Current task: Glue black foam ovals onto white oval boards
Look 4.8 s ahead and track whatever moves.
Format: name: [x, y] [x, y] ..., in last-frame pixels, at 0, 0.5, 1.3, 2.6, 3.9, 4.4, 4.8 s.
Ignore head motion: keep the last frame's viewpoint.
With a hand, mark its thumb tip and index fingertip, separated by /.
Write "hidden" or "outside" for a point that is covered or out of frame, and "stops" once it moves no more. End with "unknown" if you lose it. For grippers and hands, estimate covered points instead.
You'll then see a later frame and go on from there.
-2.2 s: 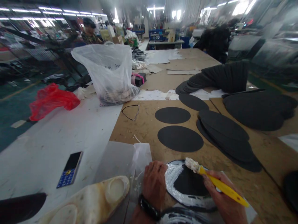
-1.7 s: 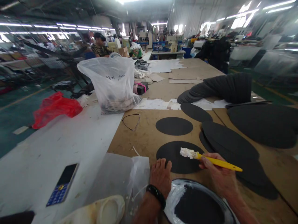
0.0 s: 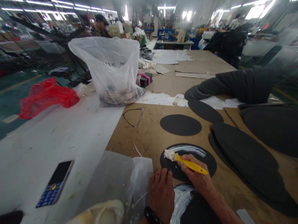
yellow glue brush: [185, 162] [184, 168] [192, 173] [227, 192] [231, 163] [239, 172] [238, 195]
left hand: [168, 184]/[171, 172] [167, 185]/[171, 176] [162, 181]/[167, 173] [180, 167]/[183, 166] [188, 171]/[193, 163] [189, 172]/[194, 163] [190, 174]/[194, 163]
right hand: [181, 164]/[180, 162] [181, 169]/[180, 167] [189, 175]/[186, 171] [224, 194]/[219, 190] [225, 161]/[225, 162] [233, 173]/[234, 172] [231, 194]/[227, 190]

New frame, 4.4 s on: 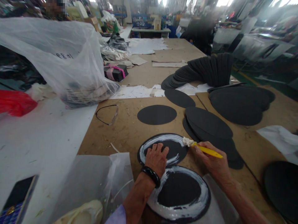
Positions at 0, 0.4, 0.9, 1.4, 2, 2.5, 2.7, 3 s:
yellow glue brush: [202, 148] [199, 167] [186, 181] [189, 146] [172, 134] [179, 133] [191, 134] [178, 148]
left hand: [164, 158]/[169, 149] [165, 159]/[169, 149] [166, 160]/[169, 150] [165, 158]/[168, 149] [165, 158]/[168, 150] [165, 158]/[168, 150] [166, 161]/[168, 152] [171, 167]/[169, 159]
right hand: [197, 150]/[198, 149] [195, 168]/[192, 165] [183, 179]/[181, 180] [180, 146]/[181, 145] [164, 133]/[169, 134] [175, 131]/[180, 134] [182, 133]/[186, 136] [177, 150]/[181, 149]

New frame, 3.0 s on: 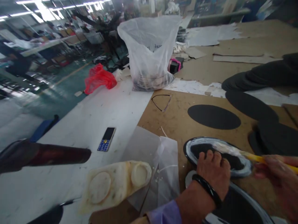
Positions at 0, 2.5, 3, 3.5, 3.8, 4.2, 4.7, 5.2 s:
yellow glue brush: [254, 157] [184, 184] [276, 153] [241, 132] [226, 123] [215, 118] [204, 114] [237, 118]
black foam oval: [214, 117] [214, 117] [212, 115] [208, 116] [205, 123] [205, 123] [205, 122] [206, 120]
right hand: [254, 159]/[257, 161] [193, 187]/[188, 178] [287, 157]/[274, 151] unknown

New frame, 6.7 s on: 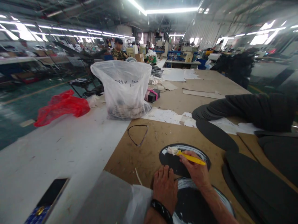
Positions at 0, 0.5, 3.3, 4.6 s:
yellow glue brush: [186, 156] [186, 160] [152, 219] [217, 153]
left hand: [175, 180]/[173, 170] [165, 173]/[170, 170] outside/[187, 207] [185, 166]/[183, 159]
right hand: [183, 157]/[182, 155] [182, 162]/[181, 160] outside/[147, 220] [212, 152]/[213, 153]

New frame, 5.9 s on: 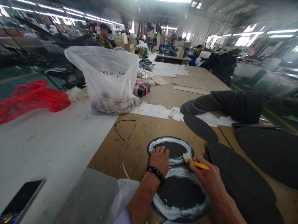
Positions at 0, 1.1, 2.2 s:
yellow glue brush: [196, 163] [170, 138] [164, 147]
left hand: [167, 158]/[169, 152] [168, 160]/[168, 153] [182, 165]/[173, 151]
right hand: [190, 161]/[192, 165] [165, 138]/[168, 141] [162, 149]/[161, 149]

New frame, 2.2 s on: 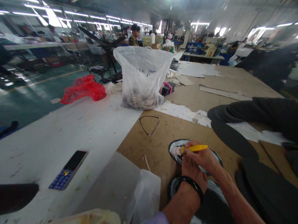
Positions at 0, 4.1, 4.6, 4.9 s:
yellow glue brush: [189, 149] outside stops
left hand: [206, 173]/[196, 155] outside outside outside

